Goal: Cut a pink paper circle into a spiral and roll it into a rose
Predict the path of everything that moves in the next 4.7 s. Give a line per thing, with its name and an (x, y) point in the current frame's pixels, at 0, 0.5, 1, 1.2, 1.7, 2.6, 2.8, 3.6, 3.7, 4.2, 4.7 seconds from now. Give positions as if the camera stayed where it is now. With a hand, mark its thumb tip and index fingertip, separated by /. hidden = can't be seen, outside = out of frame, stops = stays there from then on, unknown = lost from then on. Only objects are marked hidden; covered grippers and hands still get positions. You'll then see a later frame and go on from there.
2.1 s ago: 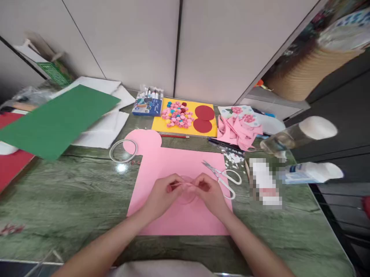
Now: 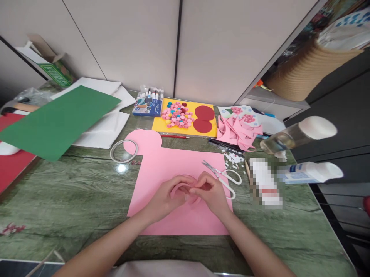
left hand: (191, 196)/(196, 185) (193, 199)/(196, 194) (195, 202)/(199, 199) (195, 204)/(198, 198) (195, 207)/(195, 205) (189, 184)/(194, 184) (189, 186)/(194, 185) (190, 196)/(198, 183) (191, 196)/(199, 182) (193, 196)/(200, 182) (195, 198)/(198, 178)
right hand: (189, 188)/(198, 191) (186, 193)/(201, 193) (186, 195)/(201, 194) (188, 196)/(200, 193) (187, 198)/(198, 198) (192, 186)/(192, 186) (194, 185)/(194, 184) (196, 184)/(196, 182) (196, 184)/(197, 183) (195, 184)/(198, 186) (193, 185)/(197, 181)

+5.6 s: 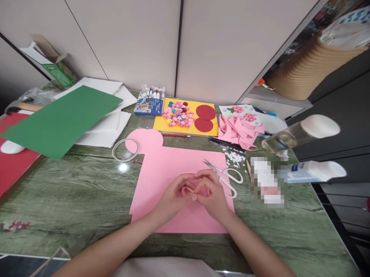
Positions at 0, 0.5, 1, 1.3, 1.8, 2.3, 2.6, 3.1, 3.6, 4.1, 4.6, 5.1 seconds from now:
left hand: (198, 195)/(196, 180) (196, 195)/(194, 183) (192, 190)/(191, 178) (192, 188)/(190, 177) (194, 188)/(193, 180) (195, 192)/(194, 183) (191, 187)/(189, 177) (191, 187)/(191, 179) (194, 193)/(194, 182) (192, 188)/(191, 178) (193, 189)/(190, 178) (195, 192)/(194, 181)
right hand: (190, 191)/(196, 194) (189, 191)/(193, 195) (192, 189)/(190, 189) (193, 188)/(183, 182) (192, 188)/(193, 190) (189, 190)/(193, 193) (192, 188)/(188, 186) (193, 186)/(187, 186) (190, 190)/(194, 193) (191, 188)/(190, 188) (193, 185)/(186, 183) (190, 189)/(194, 192)

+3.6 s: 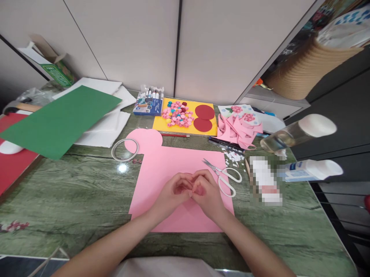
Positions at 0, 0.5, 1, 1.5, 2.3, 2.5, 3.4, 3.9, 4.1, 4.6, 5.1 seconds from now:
left hand: (194, 192)/(193, 181) (191, 187)/(190, 178) (192, 188)/(190, 177) (194, 191)/(193, 181) (189, 188)/(187, 177) (190, 187)/(187, 177) (189, 187)/(187, 177) (190, 187)/(187, 178) (193, 188)/(190, 180) (188, 186)/(185, 175) (191, 188)/(188, 179)
right hand: (190, 189)/(193, 192) (191, 187)/(189, 188) (193, 184)/(186, 182) (189, 188)/(193, 191) (191, 187)/(185, 185) (191, 187)/(182, 183) (191, 187)/(184, 183) (192, 186)/(189, 186) (192, 188)/(192, 190) (193, 187)/(188, 184) (192, 186)/(190, 187)

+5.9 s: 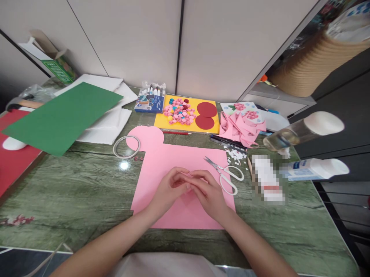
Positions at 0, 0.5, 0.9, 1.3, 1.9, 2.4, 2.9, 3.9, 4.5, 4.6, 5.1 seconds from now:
right hand: (193, 185)/(184, 178) (192, 186)/(193, 188) (193, 184)/(190, 184) (193, 184)/(188, 182) (192, 186)/(191, 186) (194, 184)/(185, 180) (191, 186)/(195, 189) (193, 185)/(190, 186) (193, 186)/(189, 182) (194, 185)/(189, 181) (193, 184)/(192, 184)

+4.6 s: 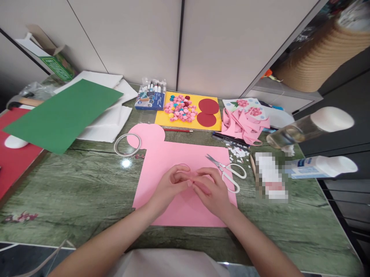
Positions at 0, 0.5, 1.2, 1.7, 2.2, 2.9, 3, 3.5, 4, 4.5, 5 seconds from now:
right hand: (195, 183)/(190, 179) (195, 182)/(194, 182) (196, 183)/(191, 181) (196, 183)/(192, 183) (193, 185)/(193, 186) (194, 184)/(192, 185) (194, 185)/(193, 187) (195, 184)/(192, 183) (195, 183)/(191, 182) (193, 183)/(192, 183) (195, 185)/(184, 177)

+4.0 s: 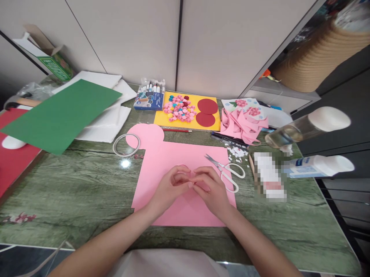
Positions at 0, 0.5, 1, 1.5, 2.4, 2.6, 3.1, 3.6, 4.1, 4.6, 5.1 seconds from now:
left hand: (194, 183)/(190, 174) (194, 183)/(189, 173) (192, 183)/(189, 173) (198, 189)/(193, 178) (193, 184)/(189, 173) (196, 187)/(191, 177) (194, 185)/(190, 174) (196, 189)/(192, 177) (198, 191)/(193, 179) (195, 185)/(190, 174) (197, 187)/(192, 177)
right hand: (194, 183)/(190, 182) (192, 183)/(190, 183) (193, 185)/(183, 177) (192, 185)/(194, 187) (195, 184)/(189, 182) (193, 185)/(193, 187) (194, 186)/(187, 182) (191, 186)/(192, 187) (191, 188)/(193, 190) (194, 185)/(183, 181) (192, 186)/(193, 186)

